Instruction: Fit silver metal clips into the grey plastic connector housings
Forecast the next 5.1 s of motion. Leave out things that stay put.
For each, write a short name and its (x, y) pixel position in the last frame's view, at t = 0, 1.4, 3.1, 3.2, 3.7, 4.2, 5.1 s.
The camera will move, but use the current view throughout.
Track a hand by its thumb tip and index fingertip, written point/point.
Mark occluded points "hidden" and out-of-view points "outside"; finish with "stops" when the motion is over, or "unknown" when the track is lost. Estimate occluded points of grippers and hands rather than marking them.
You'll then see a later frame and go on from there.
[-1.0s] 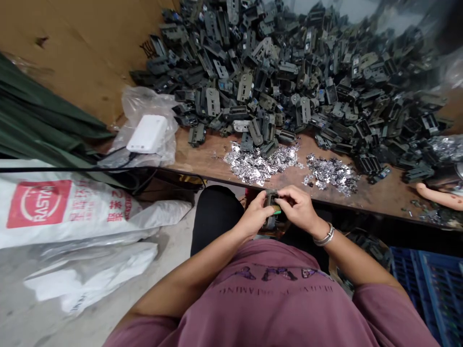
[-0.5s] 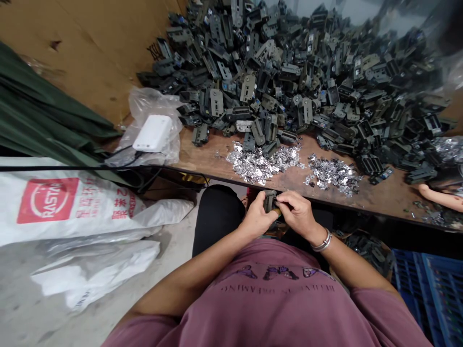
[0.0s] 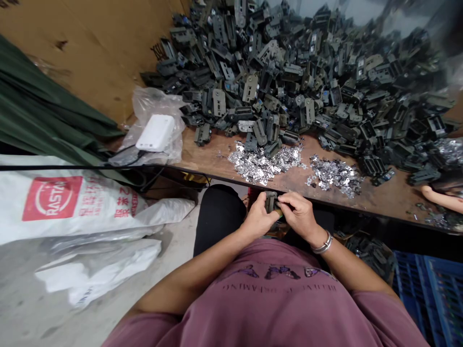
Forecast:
grey plastic connector housing: hidden hidden (268, 217) (267, 218) (261, 225) (265, 205) (274, 199)
left hand: (278, 212)/(274, 203) (274, 206)/(270, 212) (281, 230)/(280, 222) (281, 231)/(279, 223) (276, 234)/(273, 226) (279, 213)/(273, 212) (287, 207)/(278, 199)

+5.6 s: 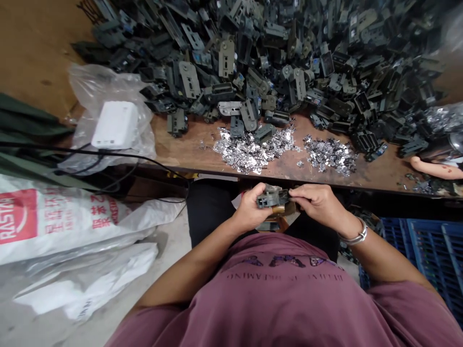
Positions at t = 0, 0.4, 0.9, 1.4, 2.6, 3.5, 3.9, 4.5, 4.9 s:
grey plastic connector housing: (273, 198) (267, 203) (265, 202) (264, 200) (254, 197) (266, 196) (264, 195) (253, 194) (246, 206)
left hand: (284, 208)/(275, 195) (281, 214)/(270, 205) (279, 212)/(269, 203) (277, 209)/(268, 196) (261, 189)/(259, 188) (274, 201)/(272, 186) (272, 203)/(266, 193) (261, 194)/(254, 201) (241, 180)/(253, 194)
right hand: (291, 197)/(284, 199) (286, 207)/(275, 205) (283, 203)/(276, 204) (277, 193)/(273, 191) (288, 167)/(288, 172) (270, 190)/(271, 190) (271, 193)/(264, 194) (273, 204)/(266, 204) (275, 197)/(270, 198)

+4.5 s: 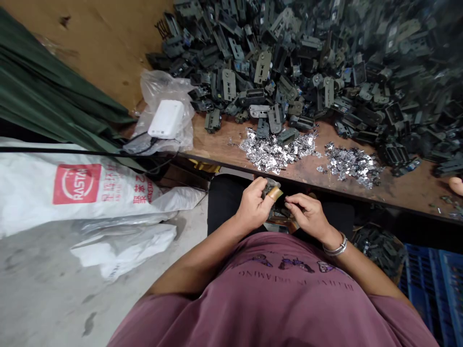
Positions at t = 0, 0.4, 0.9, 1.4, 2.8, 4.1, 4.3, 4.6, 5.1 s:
grey plastic connector housing: (272, 191) (264, 202) hidden hidden hidden hidden hidden hidden hidden
grey plastic connector housing: (288, 136) (288, 136) (288, 135) (282, 164) (289, 184) (287, 201) stops
left hand: (280, 192)/(272, 197) (262, 176)/(271, 191) (285, 194)/(282, 201) (274, 166)/(282, 177) (304, 193)/(293, 183) (298, 214)/(293, 200) (297, 211)/(290, 197) (300, 210)/(288, 194) (288, 210)/(292, 197)
right hand: (289, 204)/(282, 203) (292, 198)/(287, 198) (294, 141)/(289, 131) (295, 164)/(284, 160) (312, 173)/(310, 172) (305, 206)/(296, 207) (308, 201)/(302, 200) (300, 195)/(296, 194) (297, 194)/(289, 189)

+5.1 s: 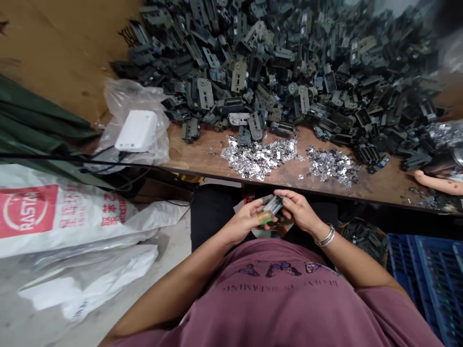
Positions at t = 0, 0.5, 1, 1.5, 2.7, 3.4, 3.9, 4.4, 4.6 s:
grey plastic connector housing: (271, 206) (264, 208) (266, 211) (269, 208) (265, 200) (247, 208) hidden hidden hidden
grey plastic connector housing: (255, 126) (255, 126) (255, 126) (255, 126) (255, 126) (255, 126) (254, 125) (255, 193) (270, 194)
left hand: (273, 217)/(277, 203) (271, 201)/(272, 196) (274, 200)/(271, 199) (276, 202)/(275, 196) (278, 208)/(267, 203) (246, 185)/(254, 196) (270, 195)/(270, 203) (246, 182)/(262, 197) (273, 197)/(272, 197)
right hand: (282, 200)/(274, 195) (285, 166)/(284, 168) (289, 175)/(289, 175) (292, 173)/(292, 175) (278, 199)/(271, 192) (280, 187)/(276, 184) (253, 135)/(261, 122) (268, 190)/(259, 187) (301, 181)/(294, 178)

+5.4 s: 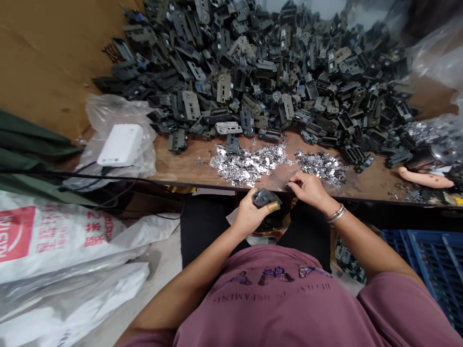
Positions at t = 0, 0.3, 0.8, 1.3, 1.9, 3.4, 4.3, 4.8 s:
grey plastic connector housing: (266, 200) (268, 205) (265, 213) (259, 212) (262, 215) (256, 208) (242, 220) hidden
left hand: (278, 204)/(268, 199) (279, 212)/(273, 198) (275, 223)/(270, 210) (269, 221)/(263, 209) (265, 225)/(265, 208) (268, 215)/(263, 203) (243, 198)/(251, 205) (264, 207)/(259, 217)
right hand: (289, 185)/(290, 187) (283, 200)/(280, 204) (283, 214)/(273, 215) (283, 216)/(273, 211) (272, 209)/(268, 200) (264, 205)/(261, 206) (273, 209)/(268, 209) (288, 138)/(294, 127)

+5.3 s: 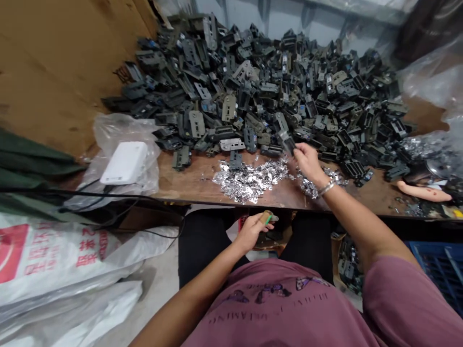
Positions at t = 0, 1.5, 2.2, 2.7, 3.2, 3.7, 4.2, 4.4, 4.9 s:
grey plastic connector housing: hidden (271, 216) (270, 212) (272, 224) (270, 225) (270, 224) (259, 228) (257, 229) (264, 221)
silver metal clip: hidden hidden hidden hidden hidden hidden hidden (278, 196) (269, 215)
left hand: (271, 214)/(273, 222) (281, 217)/(272, 215) (281, 219)/(269, 213) (284, 235)/(278, 220) (280, 236)/(269, 224) (275, 239)/(272, 221) (266, 220)/(264, 217) (266, 216)/(262, 215) (274, 230)/(268, 219)

